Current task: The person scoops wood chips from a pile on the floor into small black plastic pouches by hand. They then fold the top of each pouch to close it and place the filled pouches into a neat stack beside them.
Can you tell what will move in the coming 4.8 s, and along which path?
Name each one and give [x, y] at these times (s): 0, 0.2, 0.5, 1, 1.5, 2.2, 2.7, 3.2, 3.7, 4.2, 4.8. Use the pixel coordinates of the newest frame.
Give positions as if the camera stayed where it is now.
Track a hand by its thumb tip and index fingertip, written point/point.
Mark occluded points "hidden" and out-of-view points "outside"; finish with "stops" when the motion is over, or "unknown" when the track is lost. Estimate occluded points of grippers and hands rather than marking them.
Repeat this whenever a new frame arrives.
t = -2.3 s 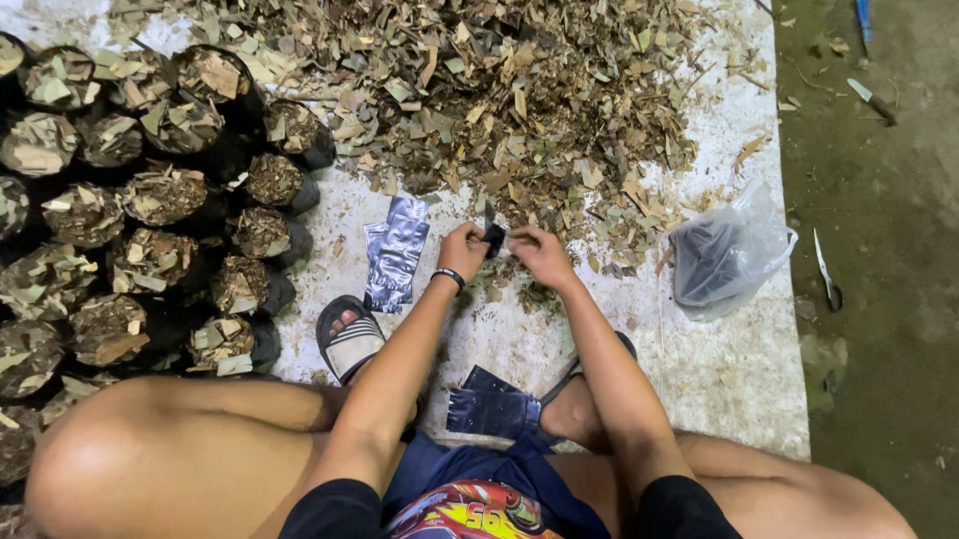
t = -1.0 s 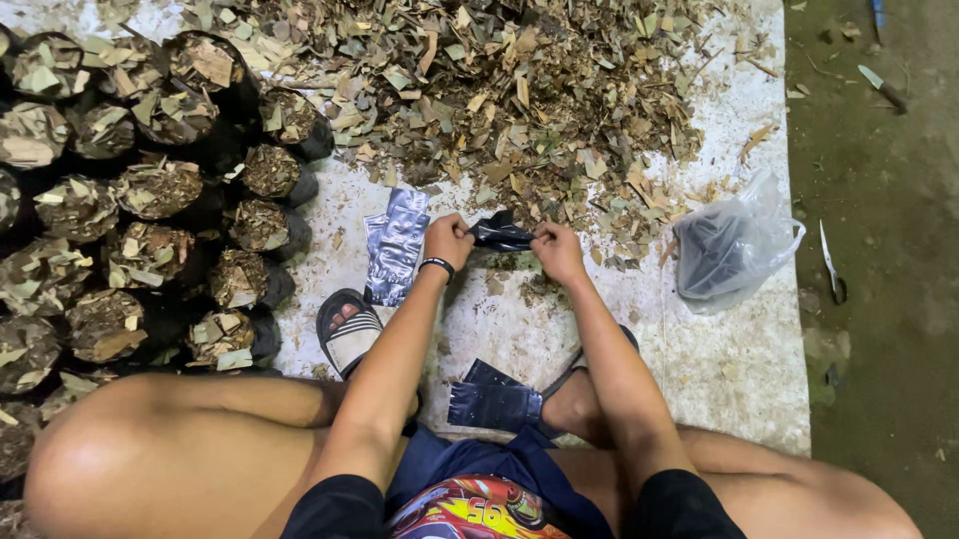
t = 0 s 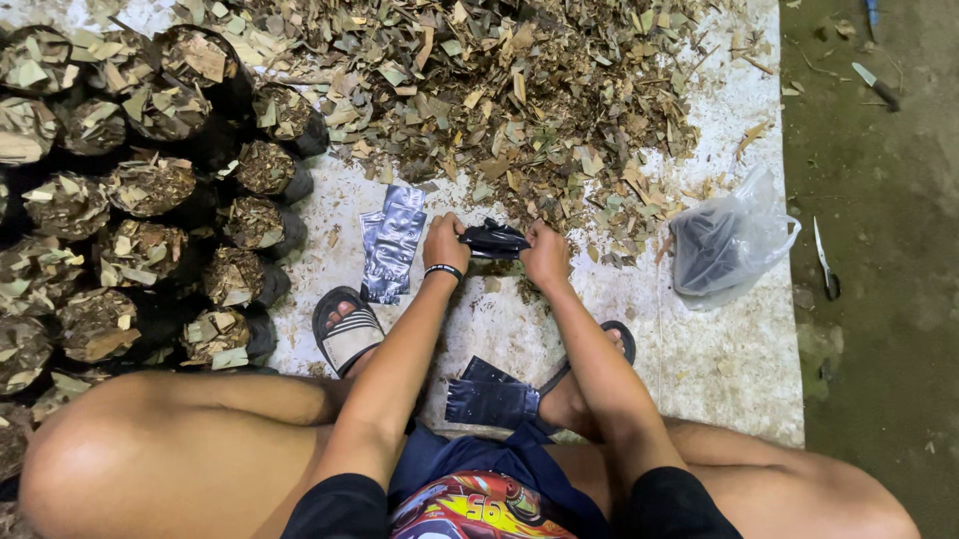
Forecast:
small black plastic pouch: [493, 240] [495, 241] [504, 246] [504, 234] [493, 242] [498, 236] [507, 243] [517, 227] [531, 231] [601, 134] [612, 161]
left hand: [456, 245]/[456, 233] [463, 244]/[466, 230] [481, 242]/[492, 225] [492, 238]/[484, 238] [481, 240]/[473, 240] [472, 238]/[478, 219] [483, 249]/[496, 243] [494, 245]/[502, 239] [512, 220]/[519, 206] [555, 113]/[568, 84] [571, 147]/[590, 117]
right hand: [532, 246]/[531, 237] [529, 248]/[530, 237] [520, 244]/[526, 233] [499, 244]/[528, 228] [510, 249]/[515, 235] [530, 246]/[522, 236] [532, 242]/[521, 224] [541, 224]/[542, 219] [556, 236]/[562, 239] [652, 162]/[638, 140] [662, 187]/[654, 176]

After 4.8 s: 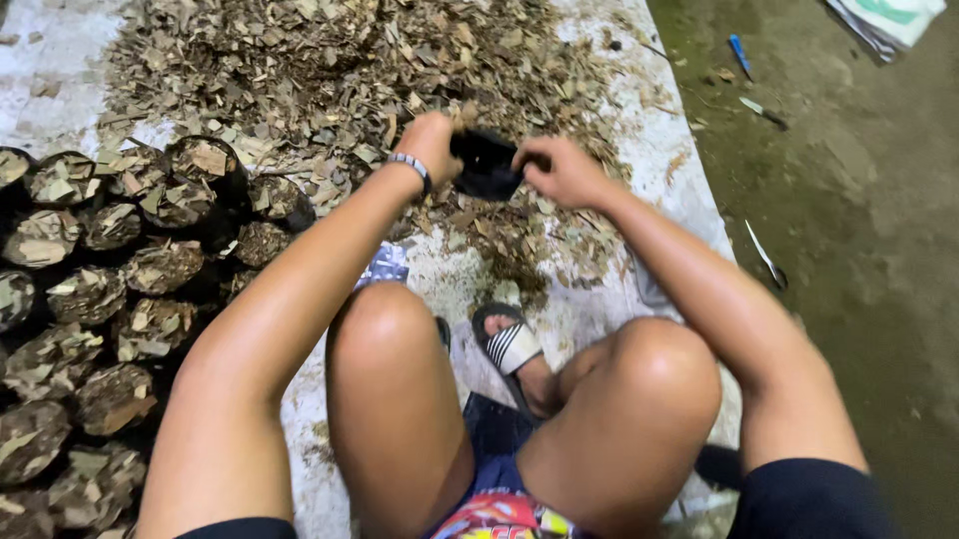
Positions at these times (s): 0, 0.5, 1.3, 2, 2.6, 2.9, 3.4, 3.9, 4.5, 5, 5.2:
small black plastic pouch: [485, 165] [441, 250] [437, 249] [437, 252] [438, 258] [435, 258] [434, 259] [425, 249] stops
left hand: [453, 164]/[460, 138] [420, 254]/[420, 234] [422, 257]/[416, 241] [422, 260]/[416, 243] [422, 265]/[417, 248] [419, 265]/[414, 249] [418, 267]/[412, 251] [411, 260]/[404, 245] stops
right hand: [525, 172]/[519, 167] [507, 206]/[503, 188] [503, 179]/[520, 152] [472, 185]/[475, 186] [517, 165]/[526, 157] [488, 262]/[470, 216] [484, 181]/[494, 143] [493, 254]/[504, 240] [567, 171]/[592, 159] [506, 270]/[503, 265] [503, 269]/[494, 274]

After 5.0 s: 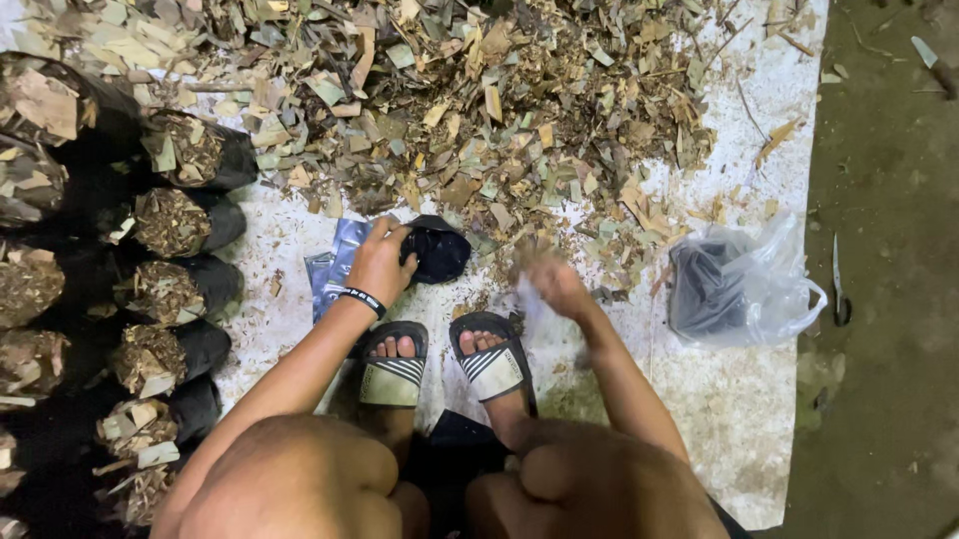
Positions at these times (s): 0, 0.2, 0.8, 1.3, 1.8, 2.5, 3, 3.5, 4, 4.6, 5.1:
small black plastic pouch: [436, 250] [433, 246] [435, 248] [432, 251] [445, 236] [448, 238] [449, 232] [457, 240] [459, 240] [462, 245] [451, 241]
left hand: [412, 258]/[408, 231] [409, 255]/[406, 227] [411, 258]/[415, 222] [411, 260]/[412, 220] [425, 253]/[419, 207] [442, 246]/[433, 202] [430, 259]/[447, 213] [438, 257]/[455, 210] [435, 260]/[454, 219] [448, 264]/[455, 214] [439, 267]/[451, 212]
right hand: [533, 270]/[531, 256] [530, 270]/[516, 269] [487, 240]/[459, 148] [498, 210]/[470, 196] [532, 154]/[551, 157] [452, 251]/[445, 220] [470, 252]/[464, 230] [469, 244]/[467, 242] [465, 246]/[454, 236] [478, 262]/[457, 233] [464, 256]/[459, 246]

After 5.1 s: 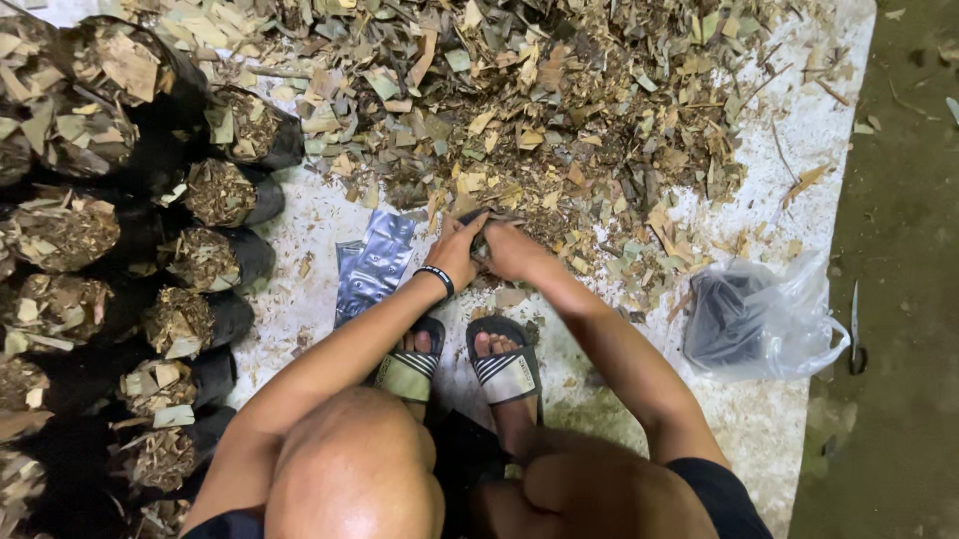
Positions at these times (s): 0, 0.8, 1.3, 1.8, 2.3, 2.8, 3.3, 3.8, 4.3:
left hand: [466, 262]/[485, 210] [467, 261]/[481, 204] [465, 251]/[476, 206] [466, 248]/[454, 249] [465, 239]/[485, 226] [448, 253]/[472, 215] [459, 266]/[478, 219] [462, 258]/[478, 213] [471, 238]/[475, 219]
right hand: [492, 254]/[487, 244] [497, 253]/[494, 258] [493, 252]/[500, 262] [488, 252]/[490, 256] [489, 264]/[486, 245] [535, 194]/[559, 127] [522, 187]/[545, 162] [543, 192]/[535, 177] [546, 188]/[558, 147]

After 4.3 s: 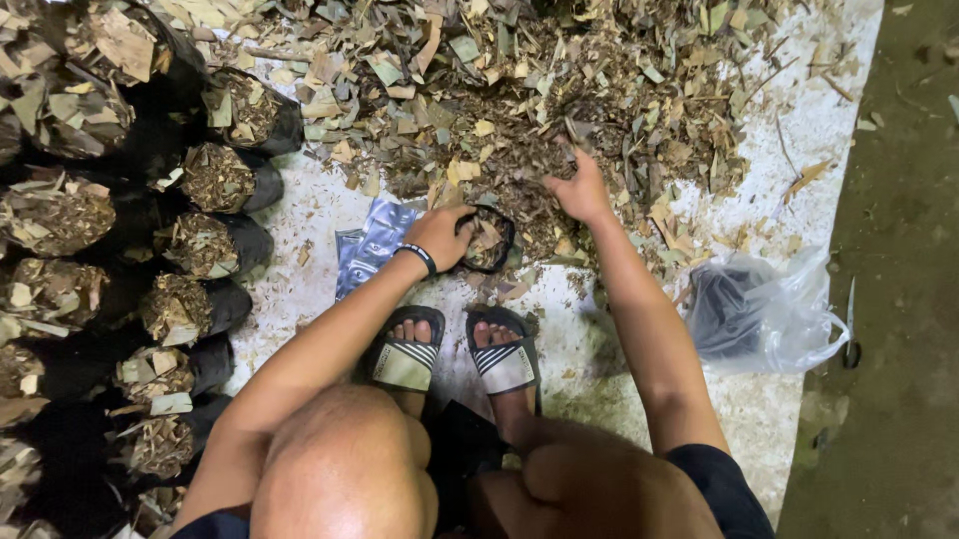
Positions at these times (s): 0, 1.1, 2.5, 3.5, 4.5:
small black plastic pouch: [485, 238] [479, 240] [480, 239] [476, 229] [470, 226]
left hand: [468, 229]/[472, 210] [459, 244]/[462, 224] [459, 245]/[482, 204] [459, 236]/[451, 240] [453, 227]/[445, 235]
right hand: [545, 178]/[559, 136] [488, 259]/[474, 219] [495, 244]/[486, 237] [488, 251]/[471, 228] [495, 228]/[479, 207]

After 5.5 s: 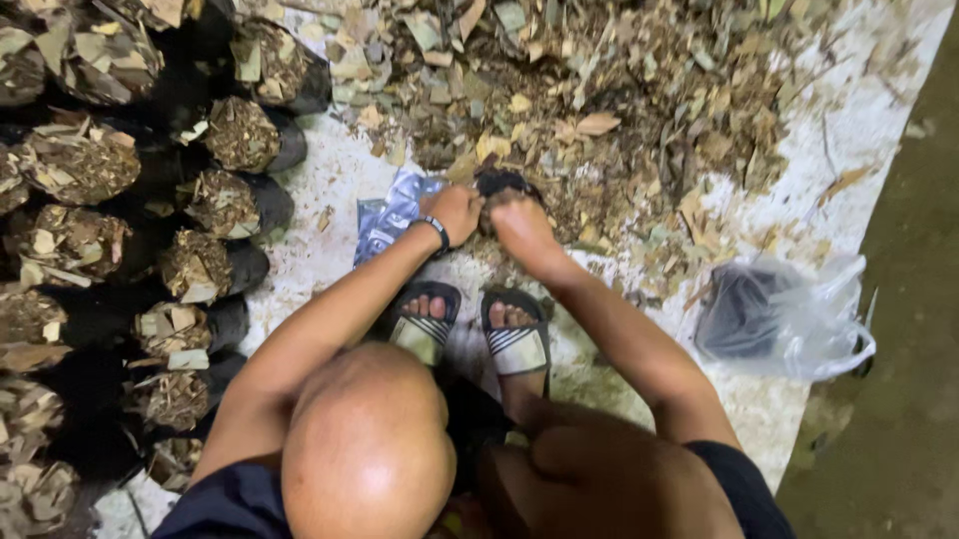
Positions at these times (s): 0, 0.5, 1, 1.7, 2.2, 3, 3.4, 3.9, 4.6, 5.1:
small black plastic pouch: [499, 199] [491, 205] [502, 200] [512, 215] [510, 215] [516, 214] stops
left hand: [484, 200]/[476, 208] [476, 242]/[453, 202] [484, 190]/[482, 164] [481, 214]/[509, 190] [474, 226]/[512, 182] [476, 227]/[514, 184] [488, 220]/[515, 187] [496, 226]/[510, 179] [502, 232]/[507, 180] [502, 231]/[506, 181]
right hand: [501, 221]/[499, 212] [517, 201]/[483, 187] [536, 206]/[539, 202] [544, 169]/[604, 71] [554, 180]/[534, 149] [580, 202]/[575, 116] [580, 195]/[548, 157] [595, 167]/[612, 131] [563, 227]/[576, 131] [563, 201]/[553, 128]

